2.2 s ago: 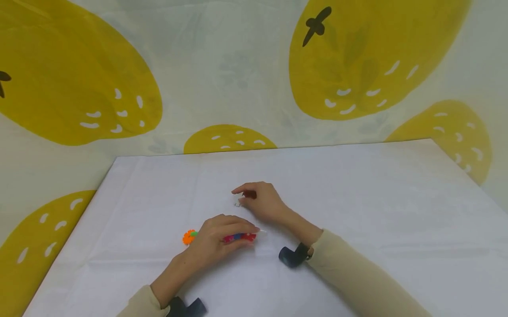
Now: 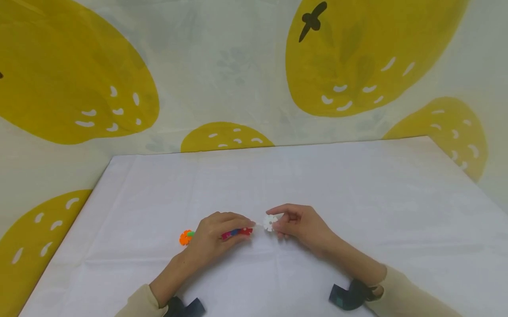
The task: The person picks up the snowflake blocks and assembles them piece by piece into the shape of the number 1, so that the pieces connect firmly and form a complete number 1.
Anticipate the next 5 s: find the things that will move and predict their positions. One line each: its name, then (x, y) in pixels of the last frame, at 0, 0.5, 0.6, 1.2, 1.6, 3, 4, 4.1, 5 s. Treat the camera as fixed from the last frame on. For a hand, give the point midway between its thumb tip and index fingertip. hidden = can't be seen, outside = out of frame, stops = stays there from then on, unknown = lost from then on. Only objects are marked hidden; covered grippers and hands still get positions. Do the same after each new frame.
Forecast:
white snowflake block: (271, 223) (269, 223) (269, 223) (269, 224) (269, 226) (269, 230) (268, 232) stops
right hand: (275, 222) (275, 221) (275, 222) (274, 223) (273, 226) (273, 230) stops

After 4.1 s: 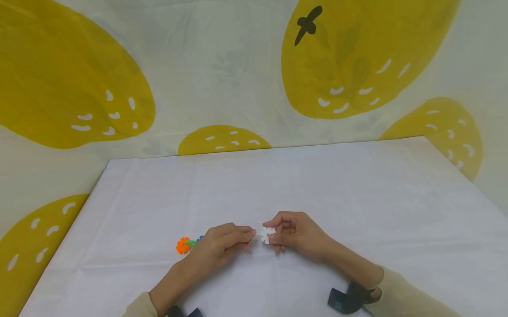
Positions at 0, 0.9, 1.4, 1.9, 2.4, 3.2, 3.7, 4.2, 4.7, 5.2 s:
white snowflake block: (267, 235) (267, 237) (267, 233) (266, 227) (274, 217) (277, 206) (270, 191) (263, 179) (258, 168) (257, 166)
multicolored snowflake block chain: (221, 241) (221, 242) (222, 242) (223, 235) (229, 232) (235, 238) (240, 236) (249, 228) (255, 214) (261, 209)
left hand: (256, 244) (256, 246) (258, 244) (258, 237) (248, 228) (245, 230) (247, 228) (253, 219) (258, 204) (264, 199)
right hand: (272, 235) (271, 237) (271, 235) (272, 226) (279, 215) (284, 203) (279, 188) (271, 175) (265, 169) (265, 166)

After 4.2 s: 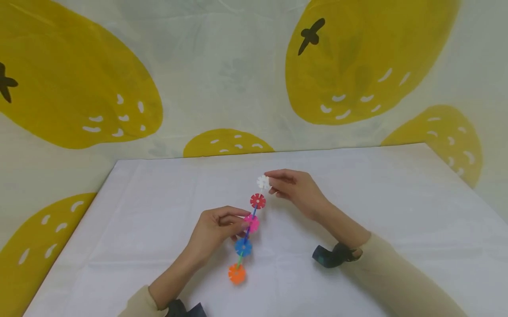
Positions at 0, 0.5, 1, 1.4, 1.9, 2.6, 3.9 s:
white snowflake block: (264, 182) (260, 172) (260, 170) (260, 171) (262, 174) (265, 178) (264, 179)
multicolored snowflake block chain: (250, 230) (256, 216) (262, 212) (266, 210) (268, 211) stops
left hand: (254, 222) (259, 207) (265, 202) (268, 200) (271, 201) (272, 204) (273, 205)
right hand: (273, 179) (267, 173) (267, 170) (269, 170) (271, 171) (273, 175) (272, 180)

